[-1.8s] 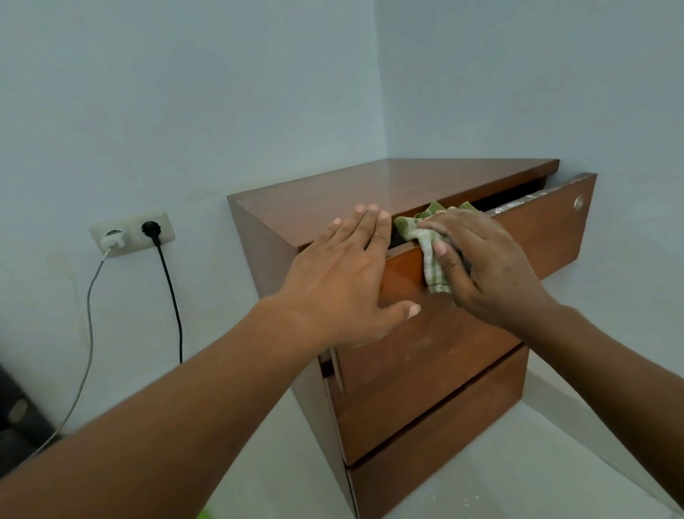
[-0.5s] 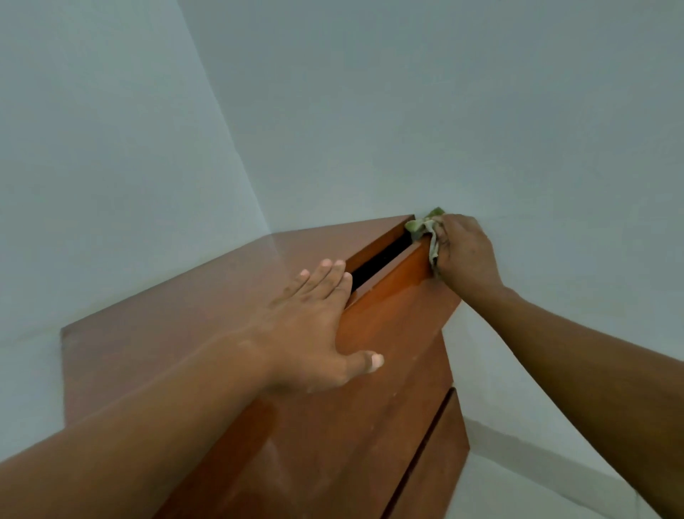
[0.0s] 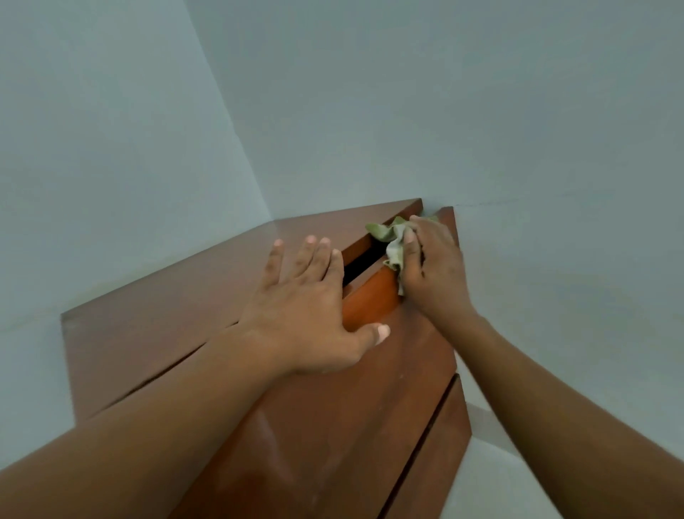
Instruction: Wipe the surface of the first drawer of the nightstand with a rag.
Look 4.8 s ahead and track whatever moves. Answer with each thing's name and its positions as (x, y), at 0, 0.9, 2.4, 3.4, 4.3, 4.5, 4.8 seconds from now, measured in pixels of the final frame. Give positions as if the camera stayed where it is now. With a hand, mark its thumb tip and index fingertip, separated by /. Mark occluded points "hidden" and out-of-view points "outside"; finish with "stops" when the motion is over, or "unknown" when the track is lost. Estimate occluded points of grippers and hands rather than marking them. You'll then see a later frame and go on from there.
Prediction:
green and white checked rag: (397, 241) (424, 238) (369, 306) (391, 296) (325, 332) (385, 287) (425, 279)
wooden drawer with round lock: (347, 351) (339, 359) (309, 353) stops
left hand: (386, 320)/(339, 239) (369, 304)/(316, 233) (285, 320)/(293, 254) (273, 376)/(298, 312) (261, 377)/(271, 311) stops
right hand: (412, 231)/(401, 231) (456, 230)/(436, 236) (377, 310)/(385, 281) (386, 303)/(411, 286) (311, 358)/(336, 314) (381, 296)/(404, 269) (430, 295)/(435, 278)

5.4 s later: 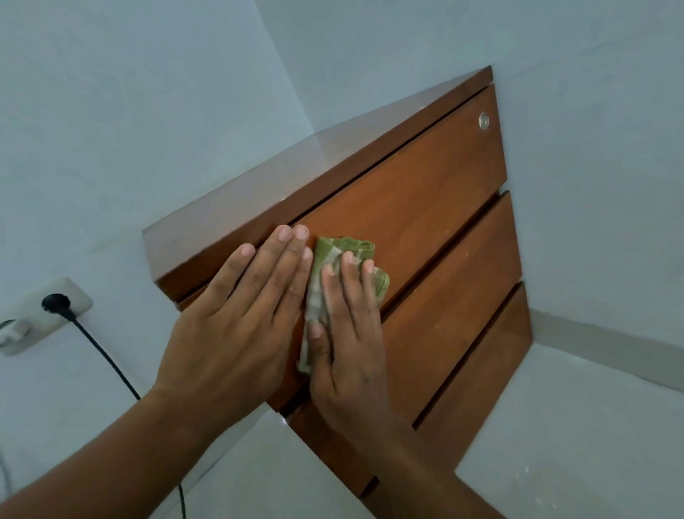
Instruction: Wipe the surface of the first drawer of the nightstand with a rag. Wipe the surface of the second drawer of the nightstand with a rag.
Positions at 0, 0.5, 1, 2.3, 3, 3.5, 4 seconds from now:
green and white checked rag: (337, 284) (429, 204) (303, 201) (421, 236) (396, 265) stops
left hand: (296, 302)/(296, 235) (276, 355)/(279, 290) (293, 367)/(296, 303) (373, 386)/(368, 327) (385, 410)/(335, 361) (397, 404)/(330, 348) (407, 389)/(333, 337)
right hand: (322, 317)/(335, 266) (425, 231)/(435, 189) (321, 240)/(300, 197) (419, 254)/(427, 221) (392, 287)/(399, 249) (395, 285)/(401, 246) (388, 289)/(401, 248)

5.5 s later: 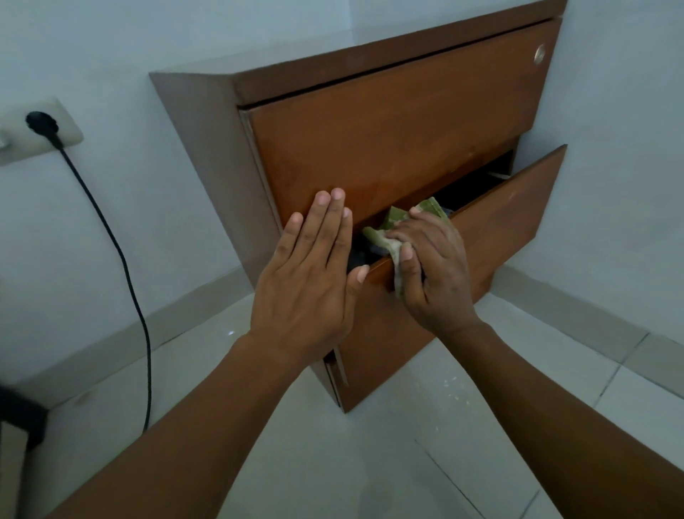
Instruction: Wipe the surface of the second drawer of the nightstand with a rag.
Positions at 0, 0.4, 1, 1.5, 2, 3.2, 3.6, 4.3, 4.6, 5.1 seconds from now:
green and white checked rag: (400, 233) (483, 188) (530, 147) (382, 256) (478, 193) (465, 239) (494, 230) (368, 276) (466, 232) (478, 251)
plain wooden drawer: (454, 265) (454, 265) (426, 249) (409, 246) stops
left hand: (362, 258)/(342, 203) (424, 221)/(414, 161) (436, 208)/(432, 161) (440, 177)/(466, 131) (441, 173)/(468, 130) (417, 218)/(441, 165) (418, 217)/(443, 164) (414, 216)/(439, 168) (416, 218)/(442, 171) (418, 218)/(443, 173)
right hand: (410, 241)/(395, 229) (499, 186)/(481, 186) (557, 145)/(537, 151) (379, 272)/(386, 247) (467, 204)/(487, 185) (460, 244)/(482, 237) (508, 234)/(503, 231) (362, 282)/(383, 255) (464, 239)/(482, 227) (501, 250)/(501, 242)

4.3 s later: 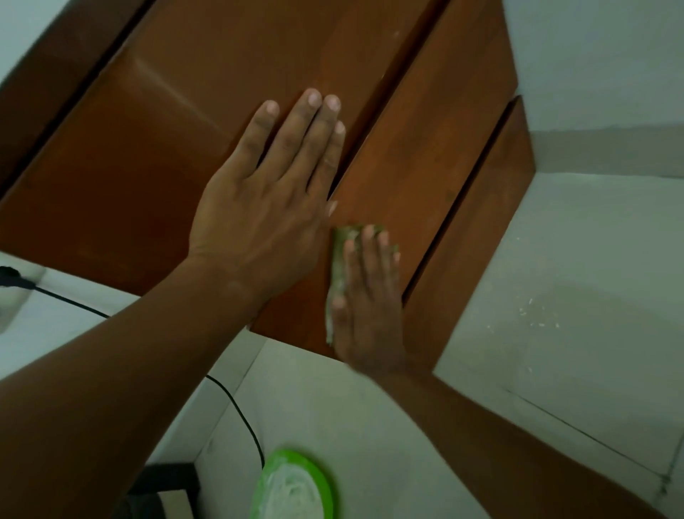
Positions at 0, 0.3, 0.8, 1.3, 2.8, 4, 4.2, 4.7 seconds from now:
green and white checked rag: (348, 273) (461, 132) (486, 148) (426, 183) (402, 232) (412, 335) (413, 333) (485, 206)
plain wooden drawer: (465, 246) (465, 246) (465, 246) (465, 246) (460, 254) (486, 254) stops
left hand: (345, 187)/(342, 97) (349, 189)/(350, 99) (353, 187)/(355, 99) (358, 213)/(362, 138) (435, 358)/(379, 318) (426, 400)/(387, 359) (433, 404)/(391, 355) (451, 361)/(422, 301)
right hand: (343, 285)/(355, 235) (460, 144)/(480, 112) (517, 132)/(514, 118) (425, 195)/(443, 155) (407, 244)/(405, 211) (416, 370)/(394, 346) (422, 348)/(402, 330) (485, 205)/(475, 206)

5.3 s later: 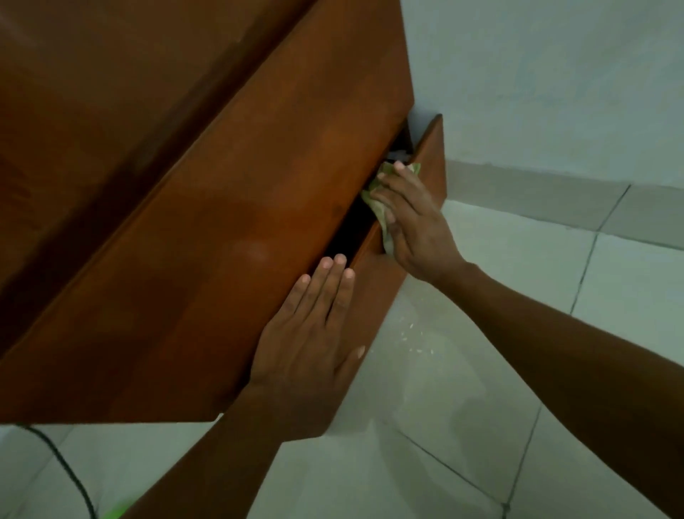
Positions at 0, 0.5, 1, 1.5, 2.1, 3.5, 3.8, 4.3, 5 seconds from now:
green and white checked rag: (384, 199) (426, 130) (388, 296) (294, 340) (405, 186) (388, 264) (336, 338) (424, 198) (400, 201)
plain wooden drawer: (369, 280) (369, 280) (369, 275) (337, 282) stops
left hand: (364, 337)/(343, 268) (356, 332)/(342, 268) (352, 331)/(351, 266) (295, 280)/(303, 207) (293, 276)/(311, 205) (310, 274)/(326, 204) (312, 274)/(327, 207) (314, 280)/(330, 210) (314, 274)/(329, 204)
right hand: (390, 208)/(377, 188) (445, 132)/(433, 132) (416, 277)/(401, 276) (306, 343)/(309, 311) (400, 196)/(414, 187) (411, 257)/(403, 254) (322, 351)/(350, 330) (425, 198)/(424, 191) (389, 217)/(406, 202)

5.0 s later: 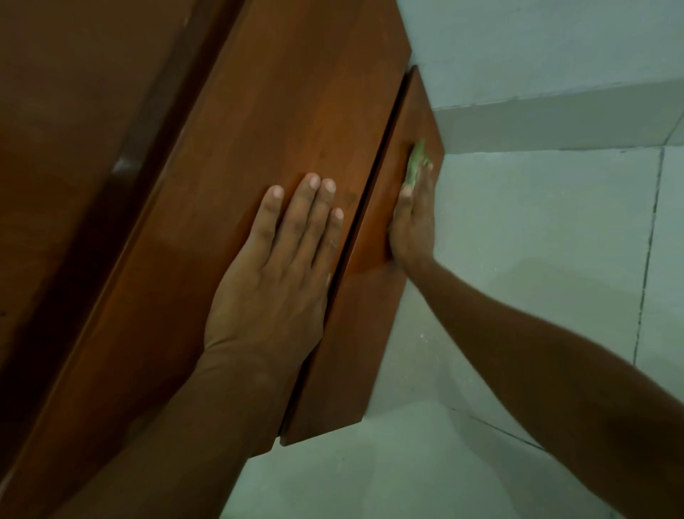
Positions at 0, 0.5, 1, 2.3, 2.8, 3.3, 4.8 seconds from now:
green and white checked rag: (417, 168) (365, 218) (421, 116) (487, 147) (406, 79) (303, 29) hidden
left hand: (346, 273)/(344, 189) (344, 268)/(345, 187) (347, 270)/(344, 186) (334, 347)/(325, 302) (247, 265)/(239, 206) (187, 207)/(189, 158) unknown
right hand: (409, 188)/(423, 167) (367, 238)/(374, 203) (418, 135)/(433, 110) (457, 175)/(471, 165) (376, 101)/(387, 79) (277, 36)/(267, 56) unknown

